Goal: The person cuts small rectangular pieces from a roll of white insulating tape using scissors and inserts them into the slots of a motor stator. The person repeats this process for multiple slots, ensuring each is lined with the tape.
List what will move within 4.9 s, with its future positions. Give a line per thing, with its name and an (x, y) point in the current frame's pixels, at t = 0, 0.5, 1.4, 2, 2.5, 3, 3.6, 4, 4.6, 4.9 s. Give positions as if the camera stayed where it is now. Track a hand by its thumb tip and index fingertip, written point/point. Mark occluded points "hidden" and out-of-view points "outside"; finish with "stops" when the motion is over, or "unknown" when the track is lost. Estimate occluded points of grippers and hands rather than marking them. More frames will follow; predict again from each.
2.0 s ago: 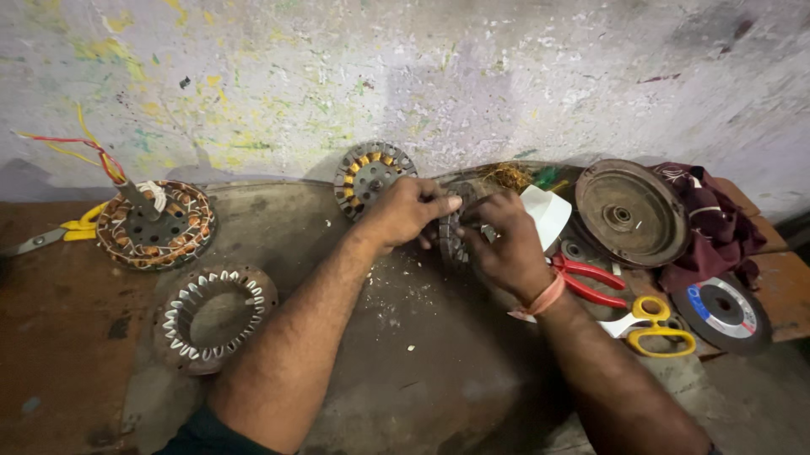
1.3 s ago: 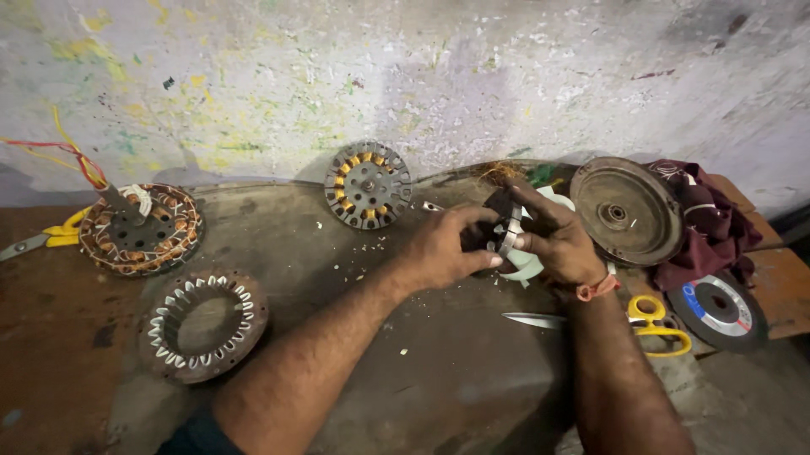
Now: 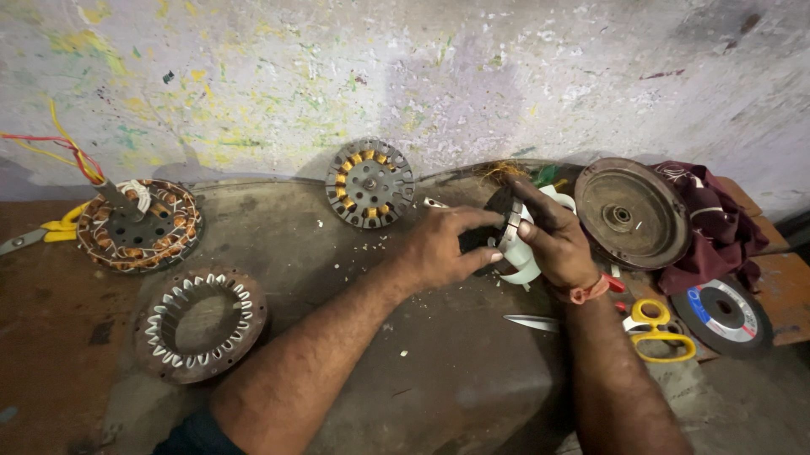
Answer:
dark slotted stator core with shaft: (506, 222) (501, 222) (506, 216) (513, 219) (512, 219) (503, 223) (502, 246) stops
curled white insulating tape strip: (526, 246) (526, 246) (526, 246) (526, 246) (526, 246) (550, 234) (550, 222) (545, 218) (532, 204) (521, 192)
large yellow-handled scissors: (628, 327) (628, 327) (628, 327) (628, 327) (628, 327) (628, 327) (628, 327) (609, 320) (605, 312) (624, 288)
left hand: (499, 259)/(504, 221) (483, 244)/(487, 222) (476, 237)/(468, 199) (472, 239)/(469, 198) (482, 244)/(466, 204) (472, 209)/(456, 157) (510, 236)/(509, 226) (502, 212)/(503, 199) (477, 198)/(481, 178) (457, 184)/(455, 169)
right hand: (520, 228)/(516, 185) (503, 219)/(509, 182) (492, 232)/(494, 217) (485, 239)/(485, 214) (589, 216)/(616, 206) (555, 229)/(572, 199) (577, 230)/(573, 219) (620, 325)/(596, 277) (629, 329)/(627, 301) (643, 302)/(654, 288)

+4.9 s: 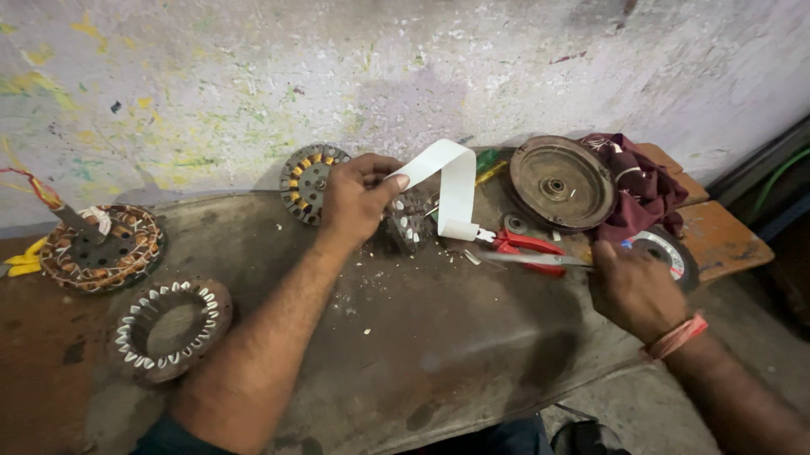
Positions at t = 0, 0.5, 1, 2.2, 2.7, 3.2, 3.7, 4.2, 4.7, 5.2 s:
curled white insulating tape strip: (452, 181) (461, 177) (464, 177) (456, 177) (455, 177) (455, 178) (482, 202) stops
large yellow-handled scissors: (570, 262) (512, 252) (475, 262) (459, 252) (460, 253) (460, 253) (460, 254) (503, 232) (514, 228) (520, 228)
small rectangular white tape piece: hidden hidden hidden hidden hidden hidden (424, 157) (451, 202) (465, 287) (462, 284)
left hand: (403, 182)/(401, 169) (432, 143)/(432, 134) (425, 153)/(422, 137) (425, 159)/(425, 147) (427, 160)/(427, 149) (428, 160)/(427, 149) (427, 162)/(428, 149) (449, 203)/(451, 191) (457, 276)/(465, 273) (456, 278)/(458, 256)
right hand: (592, 273)/(600, 259) (553, 285)/(524, 262) (505, 316)/(480, 264) (470, 299)/(463, 249) (471, 301)/(461, 251) (473, 301)/(461, 253) (470, 300)/(461, 250) (511, 274)/(510, 248) (528, 247)/(533, 247) (473, 286)/(467, 266)

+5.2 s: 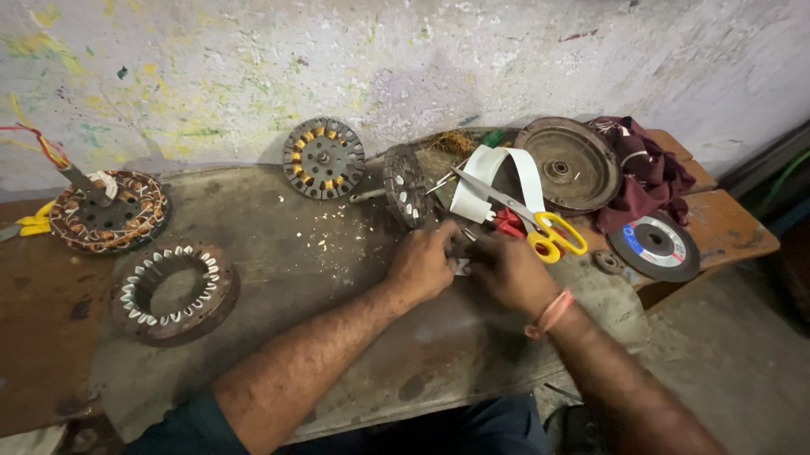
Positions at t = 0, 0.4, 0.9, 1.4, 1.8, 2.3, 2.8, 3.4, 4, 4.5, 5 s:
large yellow-handled scissors: (525, 215) (525, 215) (525, 215) (525, 215) (525, 215) (525, 215) (515, 196) (597, 178) (598, 277) (589, 278) (586, 287)
small rectangular white tape piece: (462, 267) (463, 270) (460, 268) (460, 268) (460, 268) (459, 265) (464, 260) (461, 260) (475, 259) stops
left hand: (456, 261)/(459, 238) (457, 262)/(462, 238) (455, 257)/(456, 238) (454, 257)/(459, 242) (451, 258)/(461, 238) (448, 261)/(457, 249) (448, 259)/(457, 243) (455, 262)/(455, 240) (467, 271)/(470, 207) (469, 274)/(468, 217) (468, 255)/(467, 230)
right hand: (473, 269)/(468, 249) (468, 270)/(459, 251) (471, 269)/(473, 257) (471, 269)/(467, 260) (475, 269)/(464, 261) (483, 282)/(465, 256) (509, 184)/(509, 173) (529, 178)/(529, 167) (511, 260)/(503, 247) (491, 261)/(497, 252) (493, 258)/(483, 241)

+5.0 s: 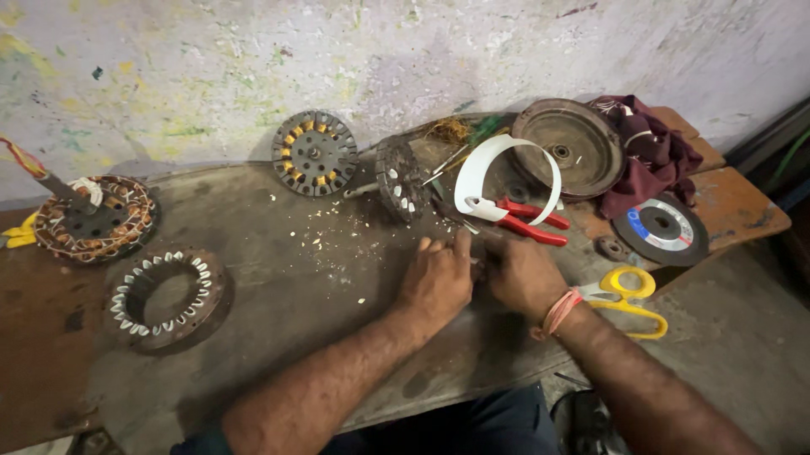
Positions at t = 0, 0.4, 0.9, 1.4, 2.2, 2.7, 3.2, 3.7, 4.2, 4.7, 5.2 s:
large yellow-handled scissors: (585, 293) (582, 297) (567, 281) (570, 278) (580, 292) (563, 254) stops
small rectangular white tape piece: (475, 262) (472, 261) (467, 259) (462, 258) (463, 257) (462, 251) (418, 195) (367, 129) (379, 149) (390, 149) (392, 151)
left hand: (464, 261)/(462, 236) (468, 267)/(459, 226) (477, 279)/(438, 215) (440, 265)/(460, 209) (441, 261)/(449, 220) (447, 247)/(455, 218) (407, 176)/(399, 177) (370, 129)/(363, 118) (379, 152)/(388, 133) (388, 154)/(380, 158) (392, 156)/(383, 160)
right hand: (489, 263)/(478, 246) (483, 263)/(480, 244) (478, 273)/(466, 248) (486, 276)/(457, 246) (496, 293)/(469, 262) (511, 269)/(485, 258) (511, 270)/(487, 256) (495, 255)/(485, 247) (499, 258)/(488, 251) stops

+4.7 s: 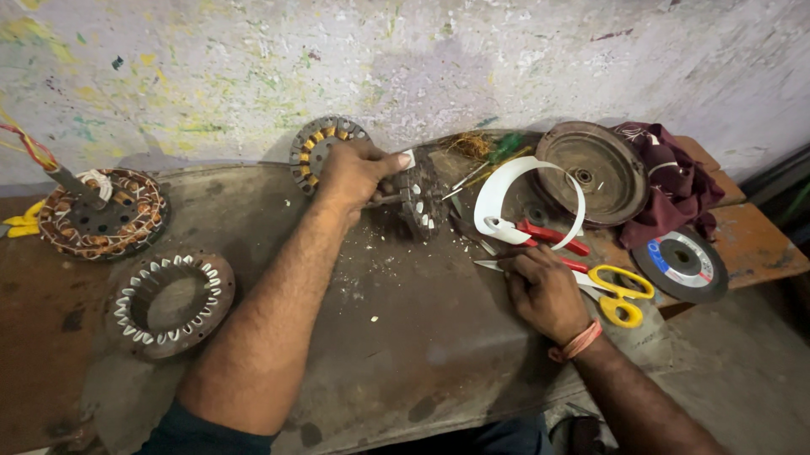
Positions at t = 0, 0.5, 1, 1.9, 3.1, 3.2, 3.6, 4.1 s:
large yellow-handled scissors: (582, 281) (582, 281) (582, 281) (584, 286) (461, 261) stops
small rectangular white tape piece: (406, 159) (409, 161) (398, 147) (439, 183) (427, 164) stops
left hand: (405, 164)/(395, 168) (408, 167)/(398, 170) (396, 149)/(391, 154) (442, 186)/(440, 171) (430, 171)/(424, 158) stops
right hand: (515, 276)/(506, 268) (515, 277)/(506, 266) (528, 269)/(527, 257) (604, 326)/(598, 265) (475, 316)/(460, 255) stops

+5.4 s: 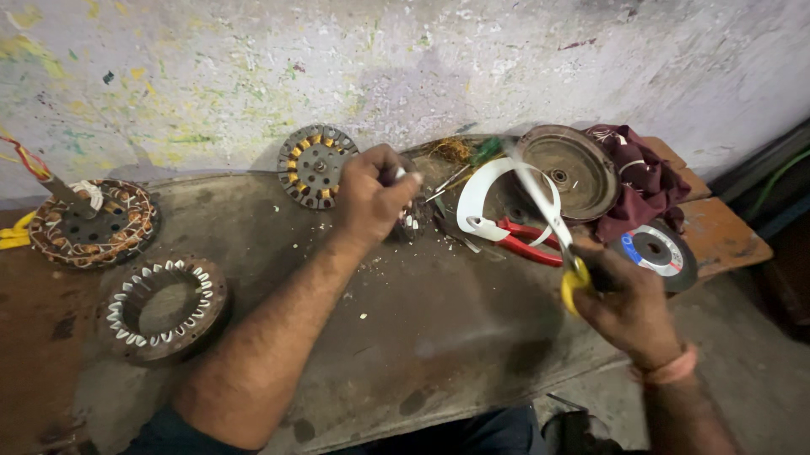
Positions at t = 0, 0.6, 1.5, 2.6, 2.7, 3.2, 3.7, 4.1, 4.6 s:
large yellow-handled scissors: (561, 236) (532, 220) (536, 214) (536, 214) (536, 214) (536, 214) (536, 214) (536, 214) (529, 215)
small rectangular white tape piece: (401, 174) (489, 271) (479, 278) stops
left hand: (420, 178)/(399, 187) (489, 270)/(488, 255) (474, 274)/(467, 231) (468, 273)/(472, 251) (468, 271)/(475, 252) (466, 274)/(476, 250) (462, 280)/(475, 253) (464, 277)/(474, 255) (473, 278)/(470, 258)
right hand: (572, 289)/(574, 251) (558, 240)/(558, 233) (487, 279)/(476, 257) (493, 278)/(476, 268) (493, 279)/(478, 269) (495, 285)/(480, 273) (497, 288)/(482, 268) (513, 215)/(511, 201) (489, 197)/(487, 186)

